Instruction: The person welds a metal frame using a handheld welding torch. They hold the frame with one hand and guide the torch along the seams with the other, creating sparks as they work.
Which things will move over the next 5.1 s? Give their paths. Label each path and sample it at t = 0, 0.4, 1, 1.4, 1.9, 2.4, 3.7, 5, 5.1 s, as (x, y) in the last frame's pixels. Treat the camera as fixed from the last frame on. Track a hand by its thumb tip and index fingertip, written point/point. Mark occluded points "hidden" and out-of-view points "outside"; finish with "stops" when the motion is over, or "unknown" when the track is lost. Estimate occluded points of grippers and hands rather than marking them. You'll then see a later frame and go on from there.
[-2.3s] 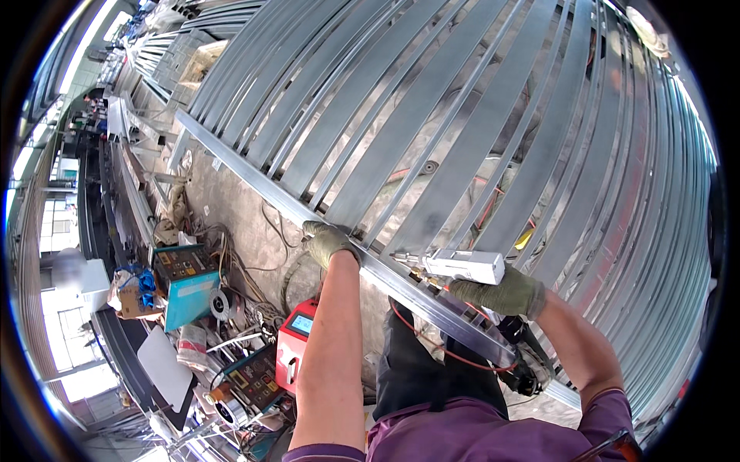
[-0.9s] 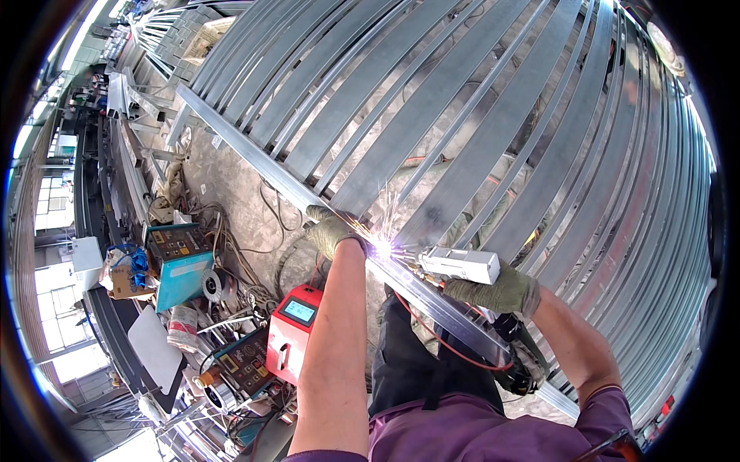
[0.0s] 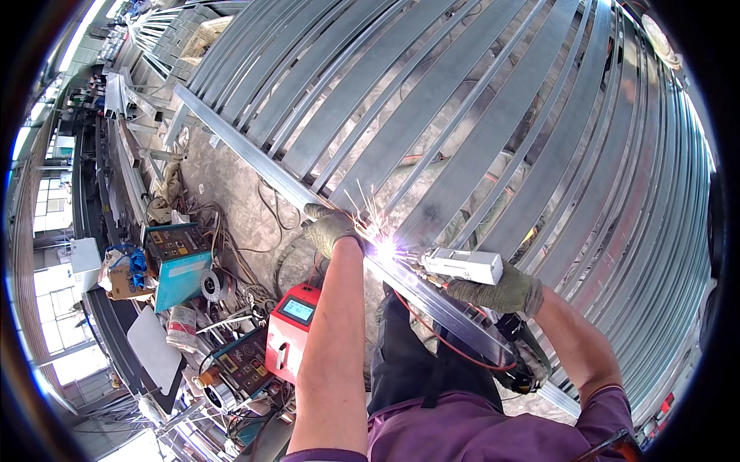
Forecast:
silver handheld welding torch: (461, 266) (461, 267) (465, 268) (468, 270) (471, 272) (469, 274) (477, 280) (490, 291) (487, 292)
left hand: (308, 203)/(316, 224) (306, 206)/(315, 227) (312, 201)/(326, 225) (313, 199)/(324, 221) (310, 200)/(324, 222) (309, 199)/(321, 223) (307, 198)/(332, 218) (302, 196)/(341, 207) (300, 197)/(343, 207)
right hand: (452, 295)/(442, 272) (452, 297)/(441, 272) (456, 298)/(447, 273) (458, 298)/(449, 274) (459, 300)/(451, 278) (460, 302)/(452, 280) (466, 308)/(459, 285) (479, 318)/(473, 296) (478, 320)/(472, 297)

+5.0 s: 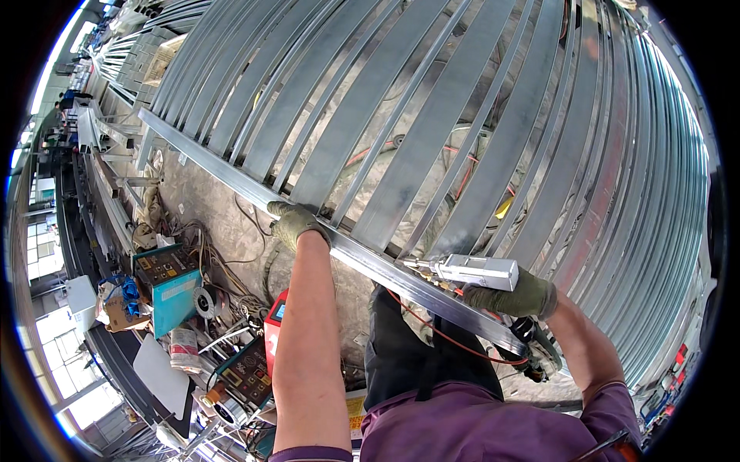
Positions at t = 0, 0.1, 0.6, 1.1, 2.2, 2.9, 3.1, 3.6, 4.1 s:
silver handheld welding torch: (476, 271) (474, 274) (474, 275) (475, 276) (479, 280) (526, 275) (535, 291) (559, 339) (493, 290)
left hand: (269, 200)/(311, 206) (267, 202)/(312, 205) (266, 201)/(313, 205) (267, 200)/(312, 206) (268, 203)/(307, 204) (268, 201)/(299, 205) (265, 199)/(295, 204) (294, 221)/(308, 225) (344, 256)/(348, 242)
right hand: (468, 302)/(459, 279) (467, 305)/(458, 281) (468, 307)/(457, 284) (469, 306)/(459, 283) (473, 311)/(463, 285) (516, 312)/(512, 295) (522, 326)/(519, 312) (537, 365)/(539, 347) (498, 320)/(485, 295)

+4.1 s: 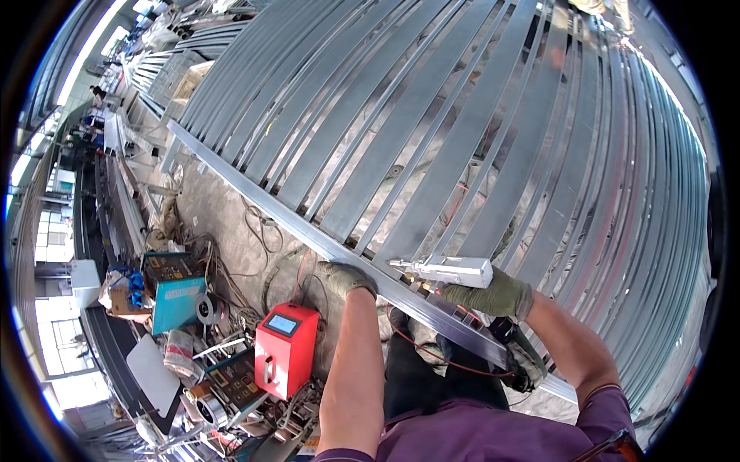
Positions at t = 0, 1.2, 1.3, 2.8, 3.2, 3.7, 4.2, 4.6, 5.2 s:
left hand: (345, 253)/(352, 244) (343, 254)/(356, 257) (341, 255)/(354, 256) (344, 252)/(352, 254) (342, 252)/(352, 260) (352, 255)/(342, 257) (346, 248)/(354, 260) (343, 249)/(351, 256) (334, 254)/(350, 247)

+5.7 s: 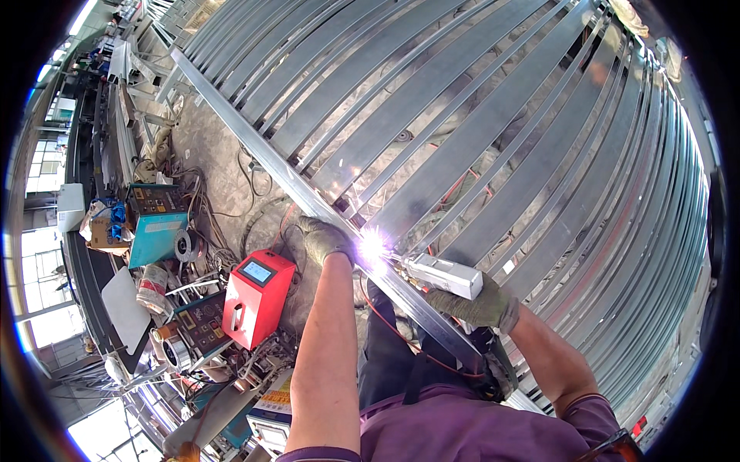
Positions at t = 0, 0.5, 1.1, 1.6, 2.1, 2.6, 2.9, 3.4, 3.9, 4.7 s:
silver handheld welding torch: (443, 275) (445, 277) (445, 278) (448, 280) (449, 283) (450, 284) (454, 287) (464, 295) stops
right hand: (432, 302)/(425, 285) (434, 305)/(427, 286) (434, 307)/(427, 287) (436, 308)/(429, 287) (437, 313)/(429, 289) (439, 311)/(433, 291) (442, 312)/(437, 292) (452, 324)/(448, 301) stops

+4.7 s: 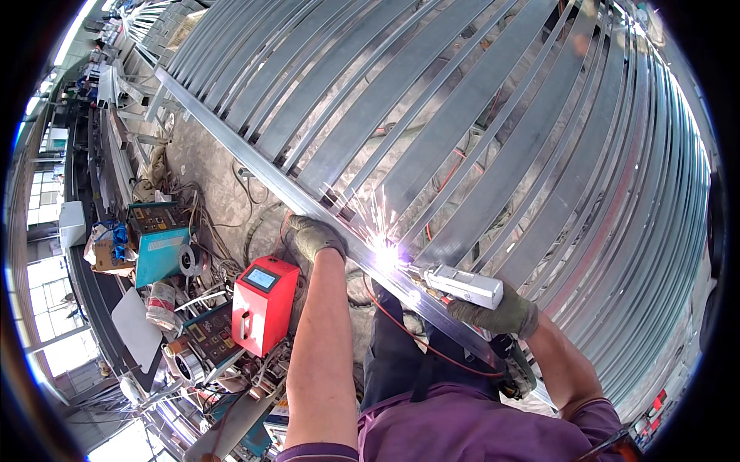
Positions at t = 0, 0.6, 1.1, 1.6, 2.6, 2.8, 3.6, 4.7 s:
silver handheld welding torch: (462, 284) (465, 287) (462, 291) (502, 302) (555, 355) (557, 337) (487, 282) (474, 286)
left hand: (294, 214)/(309, 208) (291, 213)/(310, 211) (284, 217)/(295, 214) (324, 226)/(310, 211) (347, 241)/(369, 245) (359, 247)/(386, 239) (348, 257)/(362, 258) (346, 256)/(362, 256)
right hand: (454, 314)/(447, 291) (456, 316)/(449, 293) (452, 321)/(446, 298) (485, 329)/(486, 312) (530, 389)/(534, 362) (541, 368)/(542, 338) (482, 310)/(470, 294) (469, 317)/(458, 295)

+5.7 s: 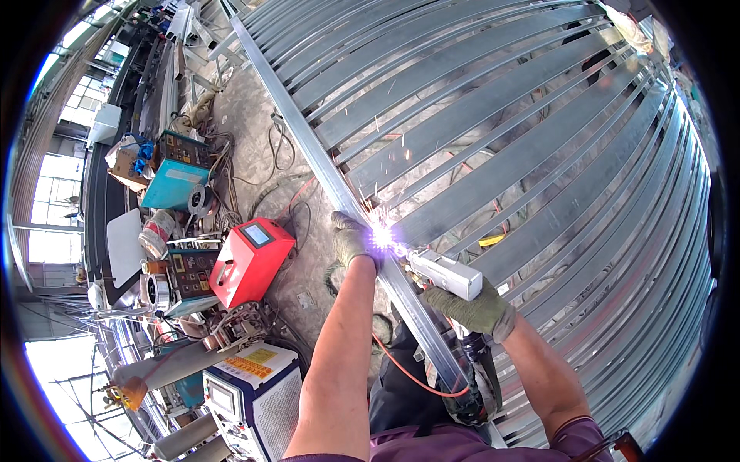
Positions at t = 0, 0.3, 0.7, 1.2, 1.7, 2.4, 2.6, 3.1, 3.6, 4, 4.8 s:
silver handheld welding torch: (444, 274) (445, 275) (447, 277) (449, 280) (451, 284) (453, 286) (454, 288) (455, 291) (457, 294) (460, 297) (463, 302)
right hand: (429, 300)/(427, 283) (430, 301)/(430, 285) (431, 304)/(431, 286) (433, 308)/(433, 286) (435, 310)/(434, 290) (439, 313)/(437, 291) (439, 315)/(438, 289) (440, 317)/(438, 294) (442, 319)/(441, 298) (445, 321)/(442, 304) (445, 330)/(443, 305)

